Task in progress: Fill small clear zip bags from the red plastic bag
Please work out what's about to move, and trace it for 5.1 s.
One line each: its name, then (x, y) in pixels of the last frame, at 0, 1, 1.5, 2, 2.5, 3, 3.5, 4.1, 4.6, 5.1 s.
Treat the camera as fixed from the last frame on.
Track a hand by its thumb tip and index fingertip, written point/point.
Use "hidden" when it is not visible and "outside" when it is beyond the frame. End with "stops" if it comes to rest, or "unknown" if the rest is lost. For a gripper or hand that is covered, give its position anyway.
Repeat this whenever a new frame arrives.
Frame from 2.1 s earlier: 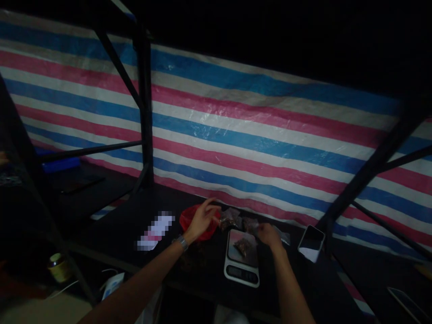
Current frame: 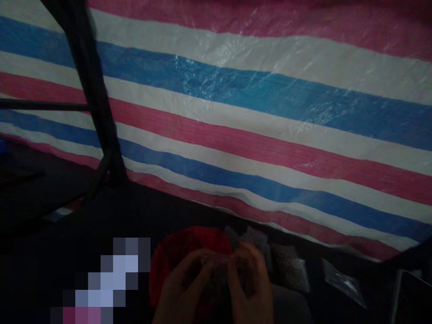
small filled clear zip bag: (217, 279) (209, 284) (205, 287) (204, 286) (212, 285) (212, 288) (225, 270) (281, 262) stops
small clear zip bag: (343, 283) (343, 283) (343, 283) (343, 283) (343, 283) (343, 283) (343, 283) (340, 280) (334, 277) (214, 279)
left hand: (217, 261)/(216, 259) (211, 268)/(216, 269) (206, 268)/(210, 270) (201, 266)/(205, 267) (209, 263)/(216, 266) (215, 269)/(219, 271) (211, 267)/(213, 253) (204, 262)/(205, 250) (180, 254)/(182, 252) (212, 281)/(214, 251)
right hand: (229, 260)/(236, 244) (220, 265)/(224, 251) (217, 264)/(219, 253) (214, 265)/(220, 249) (225, 264)/(232, 252) (223, 267)/(229, 248) (239, 254)/(241, 247) (329, 280)/(321, 268) (330, 285)/(322, 284) outside/(214, 295)

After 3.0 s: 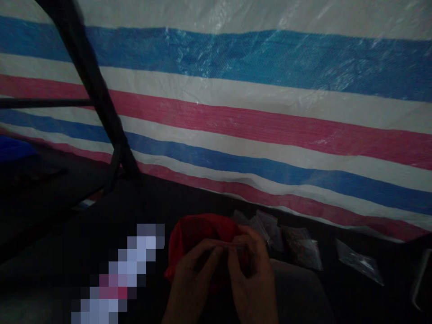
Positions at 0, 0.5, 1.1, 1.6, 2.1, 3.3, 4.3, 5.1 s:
red plastic bag: (203, 245) (203, 245) (203, 245) (203, 245) (203, 245) (203, 245) (215, 246) (217, 247)
small filled clear zip bag: (223, 264) (235, 248) (291, 241) stops
small clear zip bag: (359, 263) (359, 263) (358, 258) (352, 256) (226, 256) (176, 245) (172, 239) (178, 237)
left hand: (224, 247)/(229, 249) (220, 246)/(222, 233) (214, 242)/(214, 232) (190, 235)/(193, 233) (223, 258)/(222, 232) (171, 260)/(183, 251) (194, 241)/(185, 233) (199, 237)/(187, 233)
right hand: (232, 245)/(237, 229) (247, 234)/(249, 227) (341, 258)/(333, 247) (343, 262)/(334, 262) (244, 299)/(223, 269) (209, 272)/(200, 250) (225, 258)/(215, 236) (222, 257)/(215, 235)

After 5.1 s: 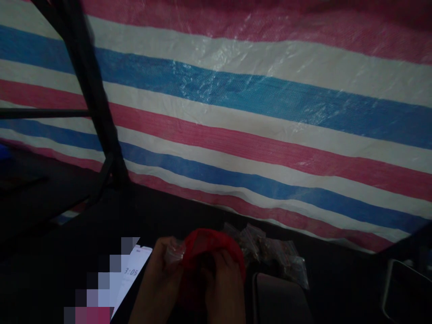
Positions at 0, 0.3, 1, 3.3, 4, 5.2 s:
red plastic bag: (209, 263) (209, 260) (216, 246) (204, 260) (203, 260) (203, 270)
small clear zip bag: (173, 255) (175, 254) (201, 272) (163, 260) stops
left hand: (192, 254)/(180, 249) (189, 254)/(180, 248) (187, 266)/(203, 250) (175, 264)/(170, 253) (187, 261)/(184, 247) (188, 266)/(187, 248)
right hand: (213, 273)/(207, 250) (208, 278)/(199, 253) (216, 283)/(199, 256) (221, 286)/(206, 269) (221, 288)/(204, 265) (221, 276)/(211, 256)

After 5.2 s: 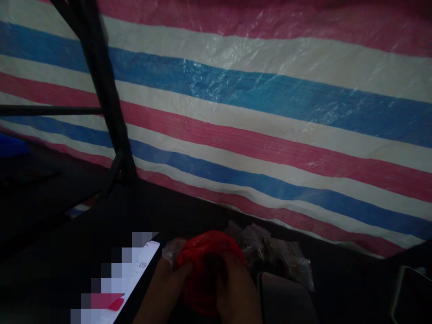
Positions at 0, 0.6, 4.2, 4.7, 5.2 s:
red plastic bag: (209, 265) (204, 261) (202, 268) (200, 265) (201, 269)
small clear zip bag: (172, 254) (160, 249) (171, 255) (165, 257) (171, 256)
left hand: (196, 261)/(194, 244) (183, 251)/(181, 237) (199, 254)/(197, 247) (195, 257)/(193, 252) (197, 261)/(191, 245)
right hand: (226, 273)/(216, 253) (230, 272)/(217, 251) (226, 285)/(216, 254) (220, 289)/(205, 262) (221, 278)/(213, 252)

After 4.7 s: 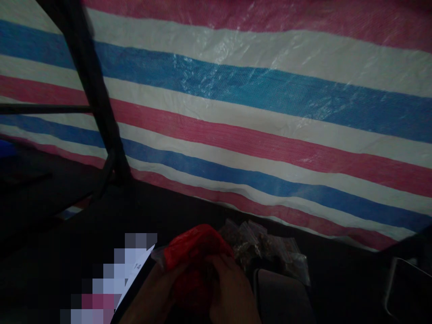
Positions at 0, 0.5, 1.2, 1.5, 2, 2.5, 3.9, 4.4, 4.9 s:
red plastic bag: (196, 265) (197, 268) (214, 273) (214, 273) (214, 273) (214, 273) (193, 264) (202, 257) (204, 258)
small clear zip bag: (159, 257) (165, 256) (191, 260) (201, 262) (210, 265) (207, 265) hidden (184, 269) (181, 270)
small clear scoop cup: hidden (215, 264) (223, 259) (227, 256) hidden hidden (218, 274) (217, 268) (221, 278)
right hand: (216, 288)/(201, 261) (217, 276)/(210, 250) (224, 271)/(216, 250) (230, 266)/(222, 246) (225, 273)/(209, 246) (219, 266)/(206, 247) (228, 291)/(205, 266) (226, 283)/(207, 259) (229, 286)/(211, 270)

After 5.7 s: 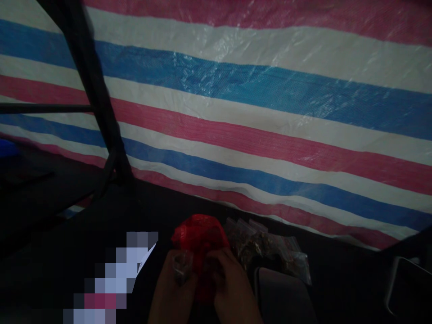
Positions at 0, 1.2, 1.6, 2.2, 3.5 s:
red plastic bag: (201, 252) (199, 257) (196, 256) (197, 261) (201, 250)
small clear zip bag: (181, 266) (166, 269) (156, 268) hidden (187, 274)
left hand: (192, 270)/(191, 260) (185, 266)/(183, 260) (180, 263)/(174, 258) unknown
right hand: (220, 282)/(201, 261) (225, 292)/(202, 272) (225, 293)/(206, 270) (235, 312)/(213, 295) (220, 258)/(213, 238)

